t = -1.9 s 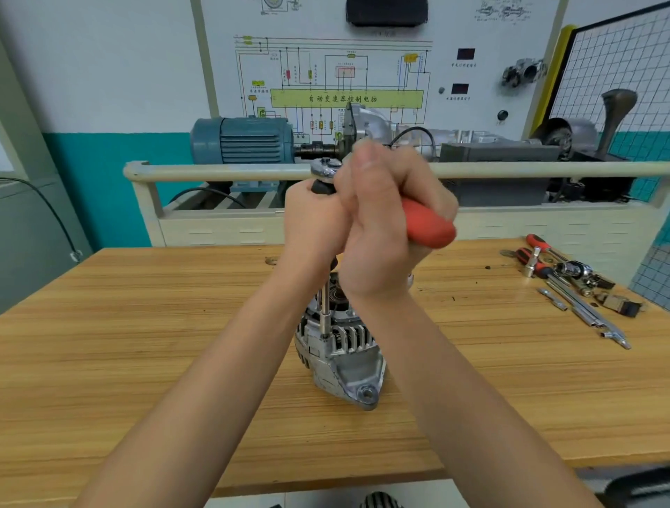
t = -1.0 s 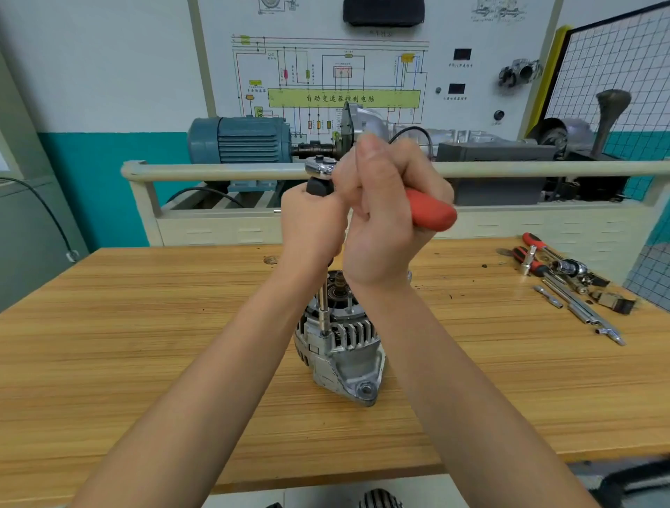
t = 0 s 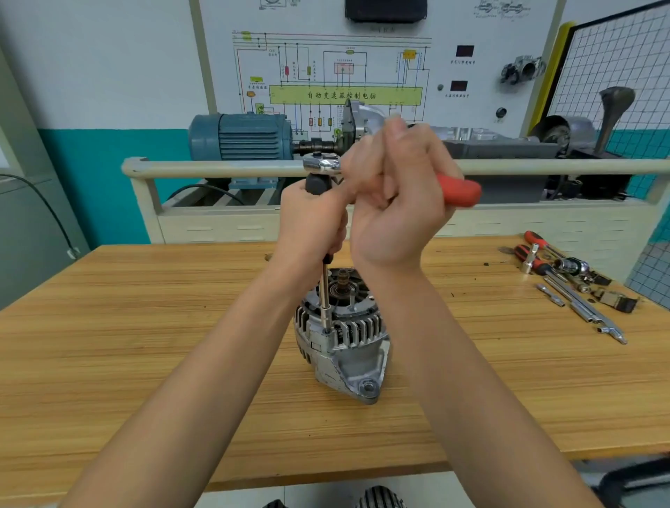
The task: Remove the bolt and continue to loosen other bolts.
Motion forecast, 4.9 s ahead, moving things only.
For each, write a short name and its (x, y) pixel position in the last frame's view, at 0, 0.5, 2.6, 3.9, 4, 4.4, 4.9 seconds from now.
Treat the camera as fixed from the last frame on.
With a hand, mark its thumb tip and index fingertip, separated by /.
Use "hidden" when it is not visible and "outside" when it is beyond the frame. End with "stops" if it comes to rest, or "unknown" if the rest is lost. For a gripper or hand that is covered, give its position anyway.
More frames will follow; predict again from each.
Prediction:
red-handled ratchet wrench: (389, 178) (402, 172) (394, 166) (397, 170) (387, 179) (390, 162) (378, 185)
left hand: (351, 197)/(329, 203) (361, 201)/(330, 212) (353, 192)/(331, 203) (352, 194)/(330, 208) (345, 191)/(330, 203) (358, 194)/(335, 210) (344, 180)/(345, 196)
right hand: (375, 124)/(388, 186) (415, 119)/(428, 180) (387, 123)/(395, 168) (400, 116)/(413, 178) (370, 124)/(388, 176) (414, 115)/(430, 169) (361, 129)/(375, 172)

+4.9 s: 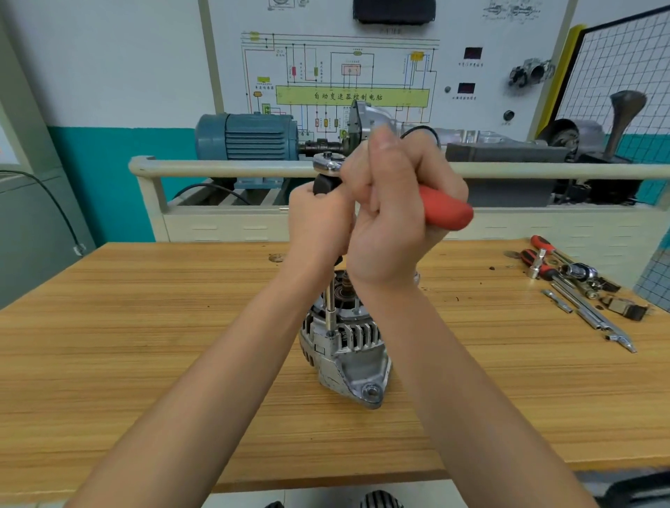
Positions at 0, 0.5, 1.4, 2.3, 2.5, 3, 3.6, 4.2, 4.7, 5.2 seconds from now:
red-handled ratchet wrench: (387, 188) (390, 164) (397, 168) (406, 170) (376, 195) (390, 163) (403, 166) (395, 190) (397, 163) (388, 194)
left hand: (350, 182)/(352, 198) (370, 206)/(336, 224) (367, 194)/(323, 220) (360, 194)/(331, 212) (354, 181)/(354, 195) (372, 200)/(334, 223) (363, 199)/(334, 209) (364, 187)/(351, 206) (382, 206)/(348, 216) (360, 174)/(345, 198)
right hand: (371, 130)/(385, 175) (426, 121)/(439, 171) (423, 119)/(436, 176) (422, 115)/(435, 175) (344, 143)/(335, 205) (425, 122)/(436, 169) (401, 108)/(420, 175) (379, 128)/(388, 195) (433, 127)/(446, 175) (366, 139)/(381, 199)

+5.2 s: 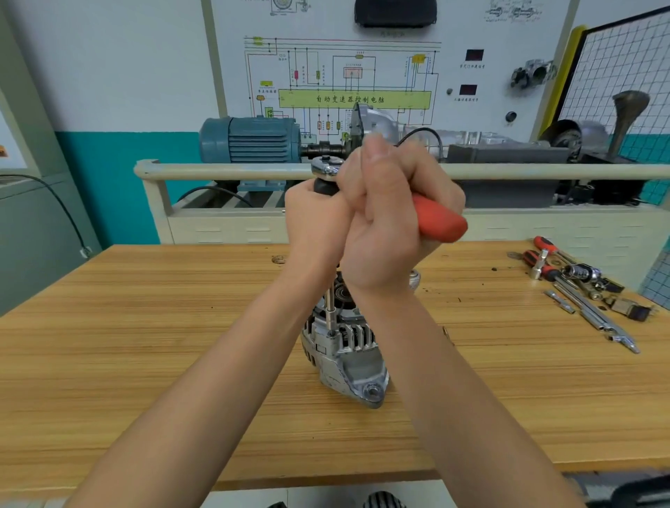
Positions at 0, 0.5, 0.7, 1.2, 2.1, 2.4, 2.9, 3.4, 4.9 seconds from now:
red-handled ratchet wrench: (384, 195) (393, 163) (399, 170) (389, 163) (393, 165) (402, 171) (388, 165) (389, 179) (382, 182)
left hand: (359, 176)/(344, 200) (376, 201)/(342, 215) (354, 201)/(330, 205) (363, 201)/(335, 213) (367, 200)/(339, 213) (361, 200)/(332, 206) (359, 199)/(332, 209) (351, 186)/(325, 202) (352, 186)/(340, 192)
right hand: (363, 142)/(378, 200) (426, 127)/(440, 172) (417, 118)/(433, 177) (415, 116)/(436, 168) (419, 118)/(436, 173) (424, 123)/(437, 180) (408, 113)/(426, 170) (374, 130)/(393, 173) (367, 122)/(376, 184)

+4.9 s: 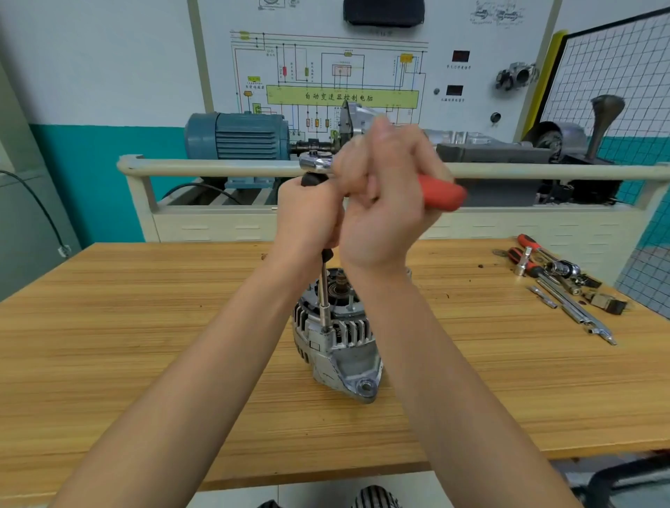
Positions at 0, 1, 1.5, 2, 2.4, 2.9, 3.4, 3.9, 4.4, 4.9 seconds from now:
red-handled ratchet wrench: (380, 178) (377, 188) (387, 163) (389, 180) (396, 166) (400, 168) (406, 179) (392, 166) (388, 185) (401, 174)
left hand: (346, 183)/(335, 189) (337, 180)/(340, 197) (363, 203)/(332, 214) (348, 188)/(333, 202) (374, 201)/(344, 216) (355, 196)/(330, 205) (363, 193)/(339, 206) (363, 206)/(332, 220) (356, 190)/(339, 208) (353, 207)/(330, 213)
right hand: (365, 119)/(375, 180) (357, 133)/(372, 178) (415, 123)/(432, 173) (368, 123)/(383, 186) (429, 125)/(444, 175) (396, 114)/(414, 178) (402, 125)/(415, 187) (422, 119)/(437, 175) (368, 129)/(385, 186) (406, 122)/(419, 183)

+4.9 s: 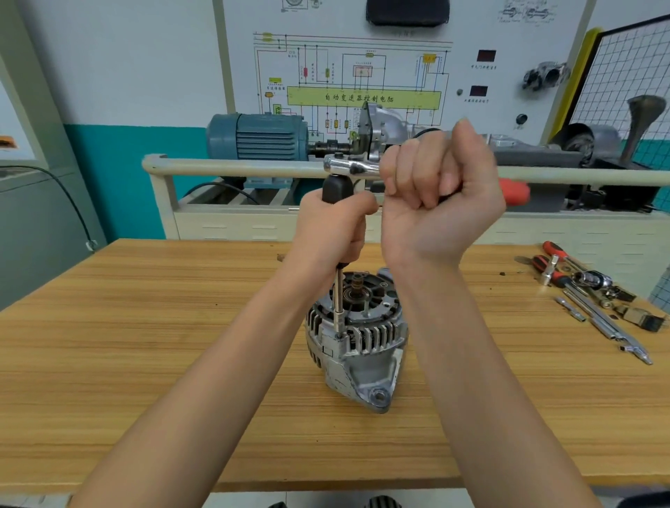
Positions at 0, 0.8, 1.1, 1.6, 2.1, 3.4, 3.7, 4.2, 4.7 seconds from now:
red-handled ratchet wrench: (424, 178) (431, 182) (423, 176) (410, 187) (409, 166) (411, 189) (409, 167) (420, 187) (430, 175)
left hand: (371, 210)/(347, 217) (378, 203)/(354, 214) (371, 208)/(347, 214) (370, 186)/(358, 204) (388, 208)/(356, 223) (364, 198)/(347, 213) (384, 203)/(358, 224) (372, 202)/(351, 210) (382, 210)/(351, 220)
right hand: (431, 124)/(444, 188) (436, 124)/(448, 189) (425, 117)/(439, 186) (395, 128)/(409, 190) (450, 122)/(461, 175) (399, 132)/(413, 203) (449, 125)/(460, 178) (406, 136)/(428, 202) (447, 121)/(458, 187)

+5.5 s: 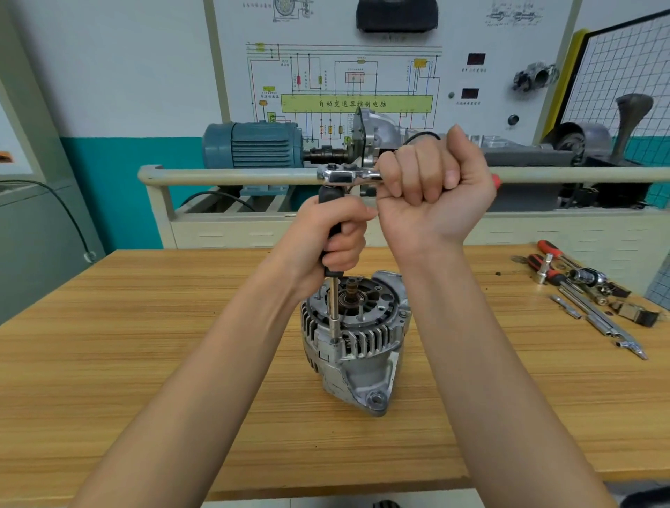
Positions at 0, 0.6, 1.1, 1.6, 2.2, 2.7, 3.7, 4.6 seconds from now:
red-handled ratchet wrench: (408, 178) (400, 174) (398, 198) (395, 175) (403, 180) (385, 199) (399, 183) (401, 181)
left hand: (374, 213)/(341, 228) (363, 211)/(336, 218) (371, 190)/(349, 210) (371, 218)/(331, 229) (365, 213)/(337, 222) (357, 189)/(349, 208) (358, 209)/(333, 219) (363, 211)/(336, 223)
right hand: (438, 131)/(450, 186) (419, 120)/(437, 183) (379, 146)/(398, 212) (429, 128)/(441, 183) (411, 125)/(429, 193) (365, 144)/(381, 205) (397, 129)/(421, 197) (394, 126)/(411, 192)

